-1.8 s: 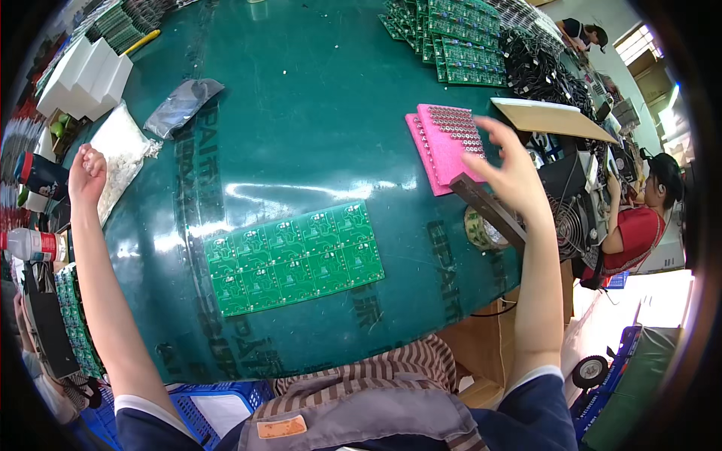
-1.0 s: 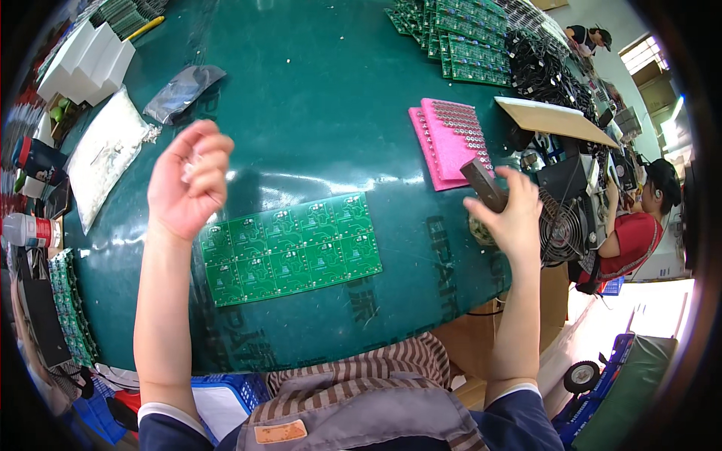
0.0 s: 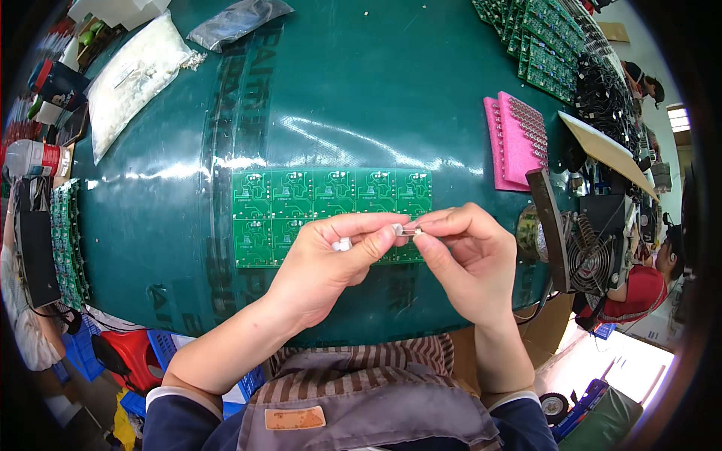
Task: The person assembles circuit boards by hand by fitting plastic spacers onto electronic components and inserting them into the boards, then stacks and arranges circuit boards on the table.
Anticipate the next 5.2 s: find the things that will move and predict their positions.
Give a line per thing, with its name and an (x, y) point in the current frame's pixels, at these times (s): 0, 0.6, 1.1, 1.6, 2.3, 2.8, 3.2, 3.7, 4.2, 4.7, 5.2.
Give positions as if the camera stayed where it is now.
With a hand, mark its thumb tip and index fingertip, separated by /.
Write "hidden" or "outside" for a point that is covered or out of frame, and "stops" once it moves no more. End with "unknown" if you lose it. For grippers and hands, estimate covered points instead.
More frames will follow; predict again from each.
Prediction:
green circuit board panel: (333, 203) (333, 203) (333, 203) (333, 203) (333, 203) (333, 203) (333, 203) (333, 203) (333, 203) (333, 203) (338, 170)
small metal component: (415, 231) (398, 232) (420, 171) (416, 172) (413, 174) (414, 176) (414, 175) (413, 176) (411, 177) (416, 177) (406, 121)
left hand: (388, 233)/(401, 219) (384, 235)/(393, 216) (354, 212)/(376, 203) (352, 211)/(373, 202) (342, 207)/(362, 205) (351, 209)/(370, 217) (352, 210)/(374, 218) unknown
right hand: (421, 241)/(424, 231) (410, 236)/(414, 228) (436, 168)/(437, 164) (431, 168)/(431, 164) (427, 173)/(429, 168) (428, 172)/(431, 169) (431, 171)/(435, 166) (433, 174)/(436, 169) (428, 172)/(428, 166) (429, 177)/(427, 167) (517, 121)/(517, 113)

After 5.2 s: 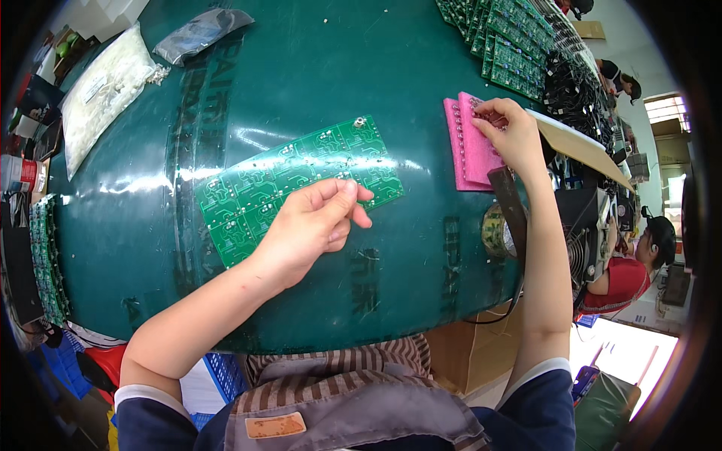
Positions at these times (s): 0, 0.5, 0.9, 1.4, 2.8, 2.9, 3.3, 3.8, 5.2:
green circuit board panel: (296, 178) (279, 163) stops
handful of white plastic spacers: hidden (312, 243) hidden hidden (281, 232) (281, 233) (288, 234) (279, 214) (286, 207)
small metal component: hidden (468, 102) (326, 189) (325, 186) (330, 128) (325, 118) (323, 124) (321, 125) (323, 118)
left hand: (352, 185)/(366, 200) (344, 249)/(348, 259) (301, 178)/(331, 182) (315, 187)/(336, 184) (298, 188)/(318, 190) (294, 192)/(313, 194) (301, 205)/(319, 197) (301, 196)/(320, 197) (307, 174)/(332, 174)
right hand: (482, 120)/(482, 112) (477, 109)/(480, 104) (342, 202)/(348, 189) (342, 203)/(346, 187) (354, 135)/(358, 131) (351, 121)/(355, 118) (348, 124)/(348, 121) (347, 128)/(345, 122) (360, 172)/(358, 156)

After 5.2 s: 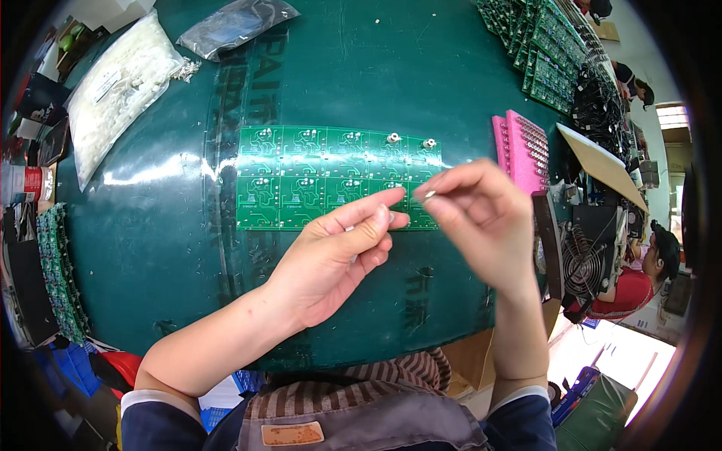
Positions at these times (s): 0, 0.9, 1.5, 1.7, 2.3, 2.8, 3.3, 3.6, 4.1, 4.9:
handful of white plastic spacers: (351, 231) (351, 238) (351, 242) (350, 240) (347, 241) (354, 254) (331, 236) (338, 238) (345, 243) (356, 250)
small metal component: (429, 195) (393, 214) (362, 126) (359, 129) (357, 130) stops
small metal component: hidden hidden hidden hidden hidden hidden hidden hidden (393, 222) (320, 128)
left hand: (380, 202)/(395, 195) (364, 198)/(382, 203) (347, 195)/(377, 202) (344, 196)/(374, 201) (345, 196)/(377, 202) (363, 202)/(381, 206) (372, 214)/(381, 213) (373, 214)/(386, 215) (370, 210)/(387, 221) (361, 196)/(390, 208)
right hand: (435, 203)/(435, 187) (408, 226)/(410, 214) (379, 124)/(377, 119) (375, 123)/(373, 119) (372, 126)/(370, 119) (374, 138)/(374, 129) (522, 122)/(523, 110) (506, 125)/(506, 116) (403, 225)/(403, 216) (337, 130)/(337, 121)

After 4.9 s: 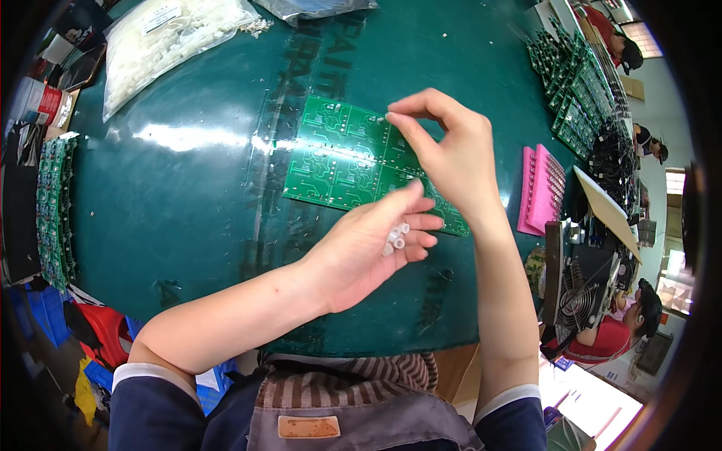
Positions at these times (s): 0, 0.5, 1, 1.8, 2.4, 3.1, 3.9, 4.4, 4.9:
handful of white plastic spacers: (396, 238) (404, 241) (393, 224) (389, 235) (391, 234) (391, 238) (394, 258) (396, 260) (392, 265)
small metal component: (388, 116) (374, 114) stops
small metal component: hidden hidden hidden hidden hidden (449, 241) (470, 191) stops
left hand: (416, 187)/(431, 205) (418, 214)/(431, 214) (423, 204)/(434, 219) (423, 224)/(428, 228) (422, 225)/(425, 224) (429, 238)/(433, 228) (412, 219)/(425, 230) (413, 217)/(425, 235) (424, 229)/(433, 241)
right hand: (401, 122)/(402, 114) (386, 109)/(386, 102) (386, 120)/(389, 111) (547, 154)/(549, 155) (541, 162)/(542, 160) (447, 248)/(451, 236) (476, 191)/(476, 184) (474, 193)/(476, 187) (471, 195)/(477, 196)

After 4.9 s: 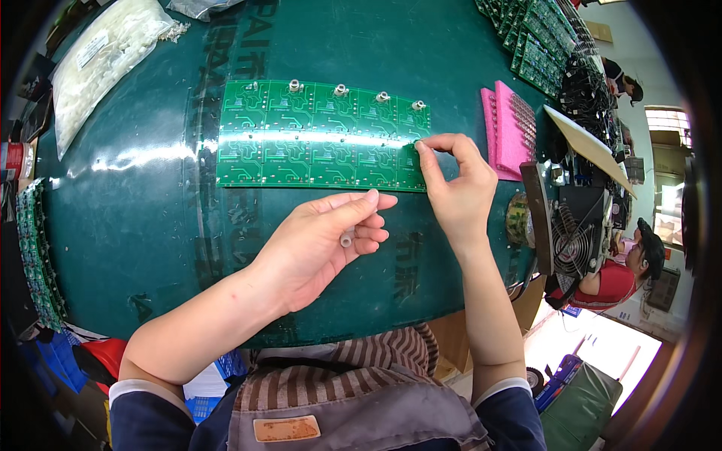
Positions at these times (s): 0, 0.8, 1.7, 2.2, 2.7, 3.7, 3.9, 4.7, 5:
handful of white plastic spacers: (346, 238) (351, 219) (350, 218) (347, 239) (353, 231) (354, 238) (352, 242) hidden hidden
small metal component: hidden hidden (409, 210) (393, 164) (383, 136) (383, 140) stops
left hand: (372, 192)/(389, 204) (387, 216)/(395, 210) (383, 210)/(392, 201) (377, 194)/(385, 201) (354, 186)/(379, 194) (358, 180)/(379, 203) (367, 185)/(382, 211) (381, 207)/(391, 208) (384, 212)/(392, 211)
right hand: (426, 148)/(433, 147) (520, 121)/(525, 120) (412, 221)/(417, 206) (401, 174)/(407, 166) (396, 136)/(398, 131) (397, 139)/(402, 135) (396, 139)/(400, 132) (405, 145)/(407, 139) (517, 120)/(523, 114)

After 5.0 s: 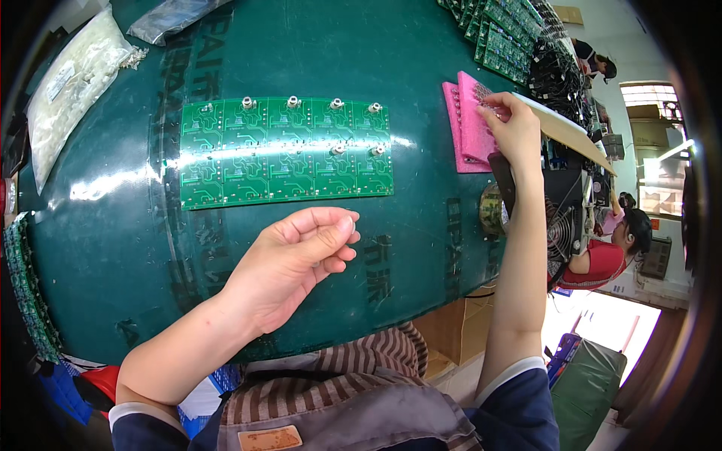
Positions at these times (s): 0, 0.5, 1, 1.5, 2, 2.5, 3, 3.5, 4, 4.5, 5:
handful of white plastic spacers: hidden hidden hidden (308, 250) hidden hidden hidden hidden hidden (311, 228) (310, 229)
small metal component: hidden hidden (364, 208) (344, 204) (300, 142) (298, 144) (292, 146) stops
small metal component: hidden hidden hidden hidden hidden hidden hidden hidden (477, 92) (366, 214) (362, 216)
left hand: (344, 220)/(354, 218) (339, 216)/(351, 207) (339, 217)/(353, 203) (332, 197)/(347, 195) (335, 215)/(351, 207) (330, 208)/(357, 212) (339, 211)/(356, 212) (334, 217)/(345, 216) (339, 217)/(351, 207) (336, 214)/(353, 203) (335, 209)/(355, 203)
right hand: (483, 110)/(488, 103) (481, 107)/(487, 102) (372, 217)/(375, 202) (356, 213)/(354, 200) (314, 141)/(316, 134) (314, 141)/(314, 133) (312, 142)/(309, 136) (448, 103)/(449, 95) (481, 99)/(485, 94) (370, 228)/(376, 206) (366, 226)/(372, 208)

